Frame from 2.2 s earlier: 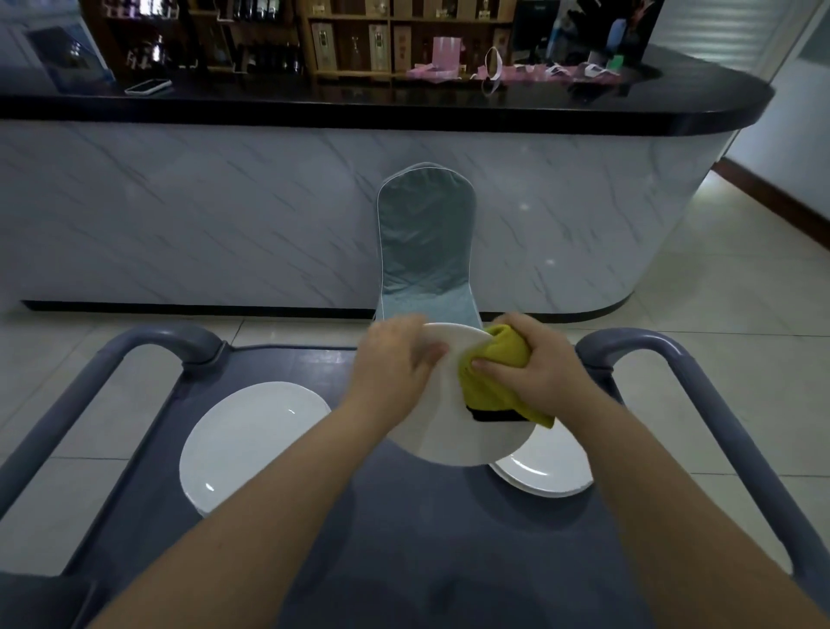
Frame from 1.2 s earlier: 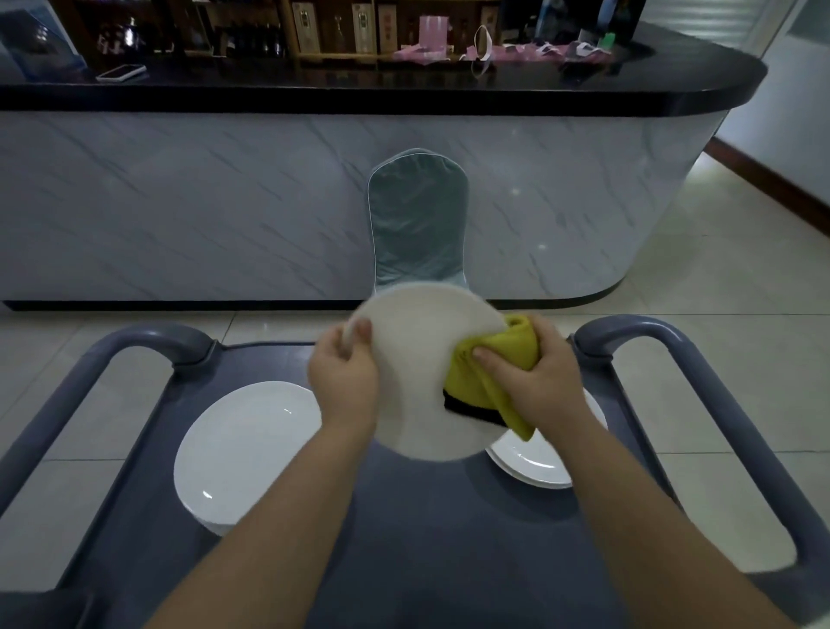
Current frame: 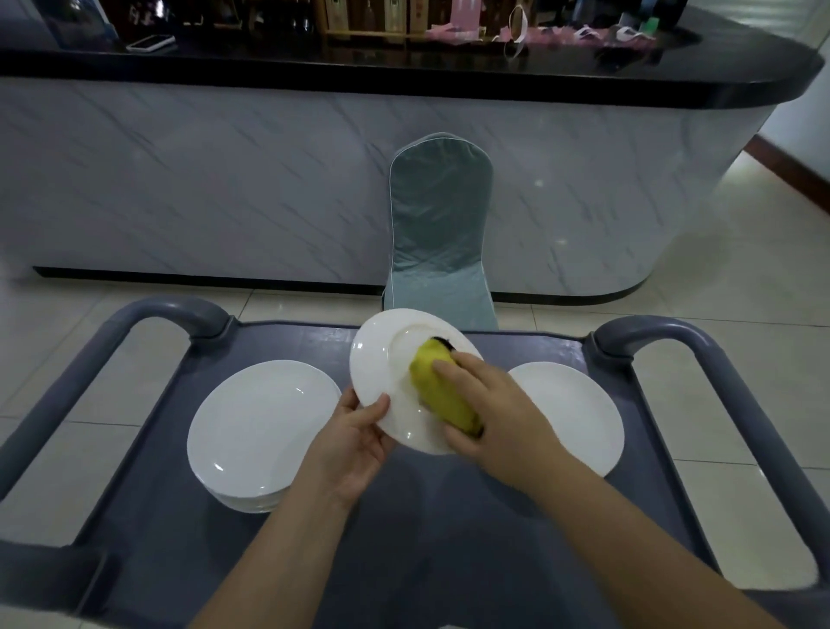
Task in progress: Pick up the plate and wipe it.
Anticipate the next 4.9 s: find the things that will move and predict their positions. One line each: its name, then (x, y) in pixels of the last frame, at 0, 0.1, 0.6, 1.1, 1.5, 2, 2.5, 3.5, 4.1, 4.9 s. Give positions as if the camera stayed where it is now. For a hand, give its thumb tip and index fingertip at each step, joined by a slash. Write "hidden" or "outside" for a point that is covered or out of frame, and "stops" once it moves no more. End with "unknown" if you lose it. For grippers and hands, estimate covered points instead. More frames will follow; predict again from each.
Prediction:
yellow cloth with black trim: (441, 383) (471, 390) (501, 362) (472, 351) (505, 334) (393, 373) (412, 322) (513, 378) (512, 347) (463, 388)
round white plate: (415, 380) (422, 385) (464, 397) (461, 387) (468, 381) (460, 409) (455, 417) (445, 385) (469, 400) (473, 369)
left hand: (394, 395)/(391, 370) (399, 408)/(396, 380) (439, 435)/(434, 391) (440, 429)/(433, 382) (446, 444)/(439, 389) (428, 434)/(422, 384) (427, 445)/(410, 397) (425, 425)/(413, 382) (446, 458)/(439, 401) (452, 417)/(447, 362)
right hand: (441, 422)/(435, 361) (470, 412)/(468, 355) (494, 377)/(491, 340) (462, 374)/(454, 333) (497, 335)/(496, 299) (397, 400)/(368, 378) (416, 333)/(389, 310) (509, 370)/(499, 344) (510, 341)/(502, 311) (455, 418)/(443, 383)

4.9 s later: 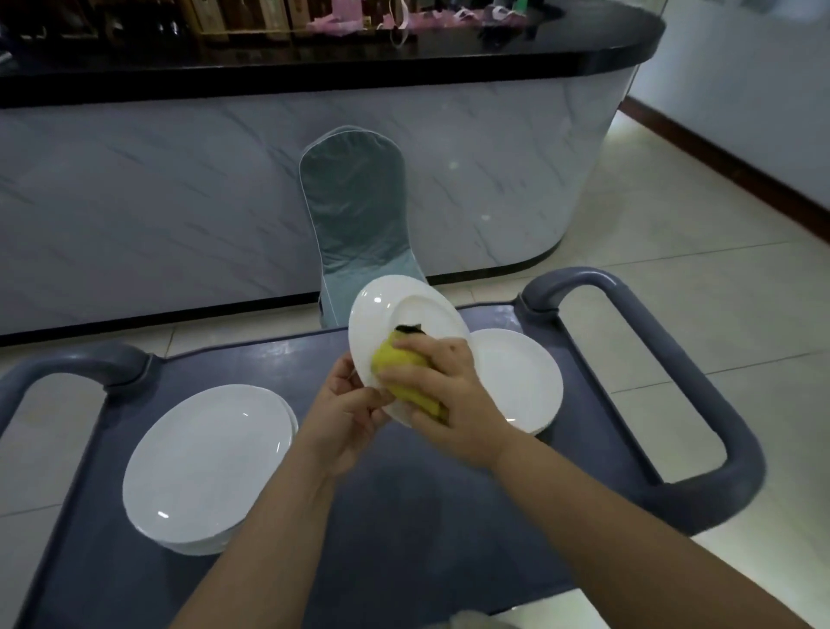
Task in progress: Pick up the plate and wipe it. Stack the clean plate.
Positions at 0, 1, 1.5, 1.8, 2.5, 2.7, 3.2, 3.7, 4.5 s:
yellow cloth with black trim: (405, 368) (552, 341) (578, 437) (602, 443) (528, 439) (440, 418) (290, 466) (312, 469) (302, 478)
round white plate: (410, 348) (482, 369) (529, 310) (508, 353) (503, 381) stops
round white plate: (207, 463) (207, 463) (207, 463) (207, 463) (207, 463) (207, 463) (197, 474) (183, 498) (100, 525)
left hand: (400, 399)/(386, 348) (435, 380)/(439, 352) (502, 322)/(535, 311) (496, 385)/(535, 361) (473, 436)/(473, 414) (394, 418)/(385, 395) (180, 520)/(177, 569) (147, 553)/(156, 570) (28, 541)/(17, 523)
right hand: (403, 399)/(384, 368) (546, 344)/(537, 316) (569, 442)/(562, 409) (595, 444)/(594, 412) (523, 441)/(511, 413) (437, 428)/(419, 401) (292, 475)/(265, 462) (310, 469)/(282, 463) (297, 476)/(267, 472)

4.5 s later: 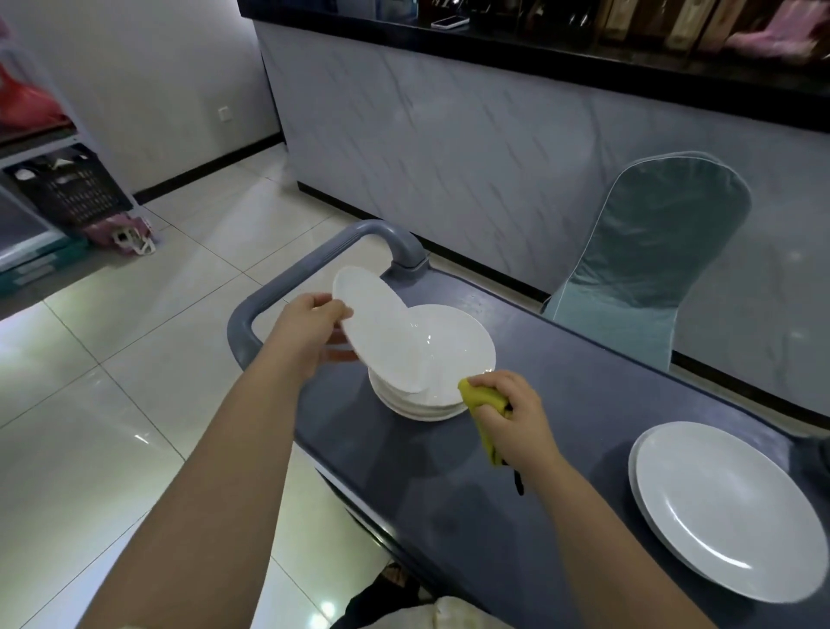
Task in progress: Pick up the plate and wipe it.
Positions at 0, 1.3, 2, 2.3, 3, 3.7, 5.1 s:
yellow cloth with black trim: (484, 407) (571, 355) (552, 423) (611, 350) (603, 454) (652, 343) (580, 364)
round white plate: (380, 329) (538, 344) (589, 340) (638, 357) (646, 357) (690, 368) (561, 325)
left hand: (346, 311)/(345, 299) (494, 433)/(500, 375) (516, 419)/(525, 359) (551, 434)/(558, 373) (539, 420)/(548, 359) (566, 427)/(580, 361) (574, 327)/(556, 331)
right hand: (479, 404)/(467, 382) (558, 371)/(580, 342) (537, 449)/(547, 415) (594, 361)/(618, 333) (595, 475)/(601, 439) (634, 359)/(658, 327) (556, 374)/(593, 312)

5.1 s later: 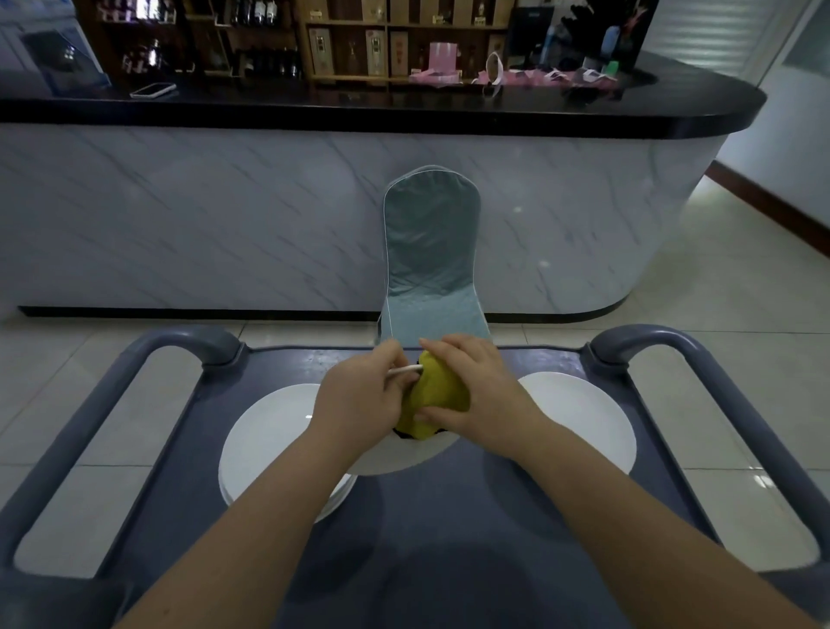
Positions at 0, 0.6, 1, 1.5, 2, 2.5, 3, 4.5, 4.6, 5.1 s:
yellow cloth with black trim: (431, 394) (449, 409) (472, 396) (460, 362) (433, 406) (425, 428) (453, 442) (465, 413) (462, 409) (449, 439)
round white plate: (399, 423) (426, 422) (428, 394) (418, 363) (395, 413) (396, 438) (414, 431) (434, 413) (428, 406) (406, 414)
left hand: (411, 368)/(399, 376) (433, 367)/(420, 371) (374, 321)/(376, 336) (400, 285)/(401, 293) (416, 354)/(407, 356) (405, 386)/(402, 380) (377, 375)/(380, 383) (457, 354)/(440, 355) (436, 334)/(425, 339) (367, 399)/(391, 423)
right hand: (417, 415)/(419, 344) (439, 389)/(448, 376) (467, 367)/(480, 355) (457, 333)/(468, 317) (423, 378)/(430, 366) (422, 401)/(428, 393) (456, 411)/(466, 406) (462, 378)/(470, 368) (468, 374)/(478, 366) (446, 430)/(459, 416)

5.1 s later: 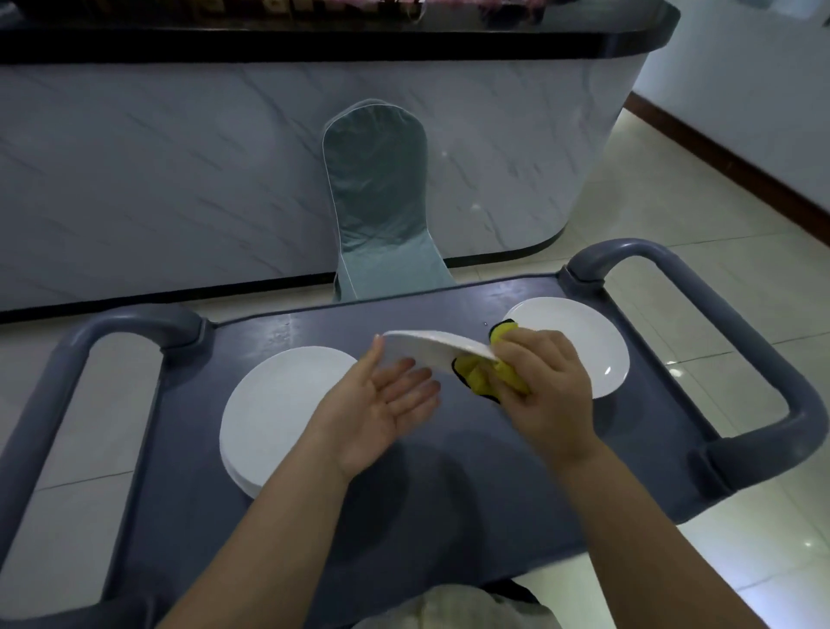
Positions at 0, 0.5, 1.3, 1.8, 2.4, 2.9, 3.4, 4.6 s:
yellow cloth with black trim: (490, 368) (522, 401) (457, 383) (473, 391) (467, 329) (443, 347) (450, 310) (414, 399)
round white plate: (438, 353) (435, 350) (441, 366) (438, 366) (424, 369) (423, 369) (445, 383) (415, 349)
left hand: (390, 345)/(416, 368) (408, 382)/(413, 360) (421, 400)/(420, 374) (416, 410)/(415, 378) (406, 422)/(402, 383) (406, 415)/(404, 376) (420, 416)/(417, 387) (382, 377)/(383, 356)
right hand: (486, 361)/(496, 344) (520, 391)/(526, 364) (459, 425)/(455, 373) (480, 426)/(467, 384) (468, 355)/(464, 311) (446, 385)/(436, 342) (447, 334)/(445, 292) (423, 439)/(403, 406)

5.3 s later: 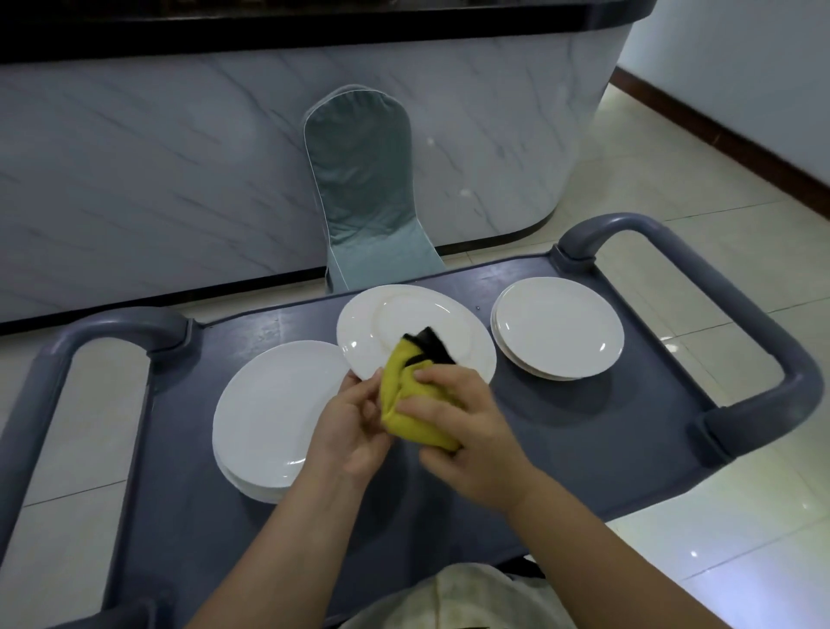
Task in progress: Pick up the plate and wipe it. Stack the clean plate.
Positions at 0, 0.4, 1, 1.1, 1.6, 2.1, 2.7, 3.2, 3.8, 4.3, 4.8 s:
yellow cloth with black trim: (415, 389) (517, 323) (453, 351) (459, 370) (429, 342) (492, 359) (519, 328) (654, 370) (674, 396) (623, 381) (449, 372)
round white plate: (416, 340) (439, 356) (460, 346) (459, 348) (461, 348) (430, 335) (472, 298) (614, 242) (587, 311) (580, 316) (581, 319)
left hand: (389, 373)/(389, 346) (387, 378)/(388, 346) (416, 377)/(413, 344) (414, 379)/(410, 347) (421, 383)/(415, 351) (400, 377)/(390, 346) (425, 320)/(425, 300) (549, 268)/(585, 242) (524, 377)/(557, 366) (530, 380)/(548, 369) (365, 392)/(357, 374)
right hand: (425, 428)/(402, 396) (512, 325)/(518, 292) (427, 384)/(423, 342) (447, 407)/(438, 377) (426, 383)/(418, 354) (481, 388)/(478, 361) (508, 351)/(508, 326) (646, 369)/(649, 343) (671, 389)/(673, 366) (620, 381)/(618, 360) (448, 382)/(439, 363)

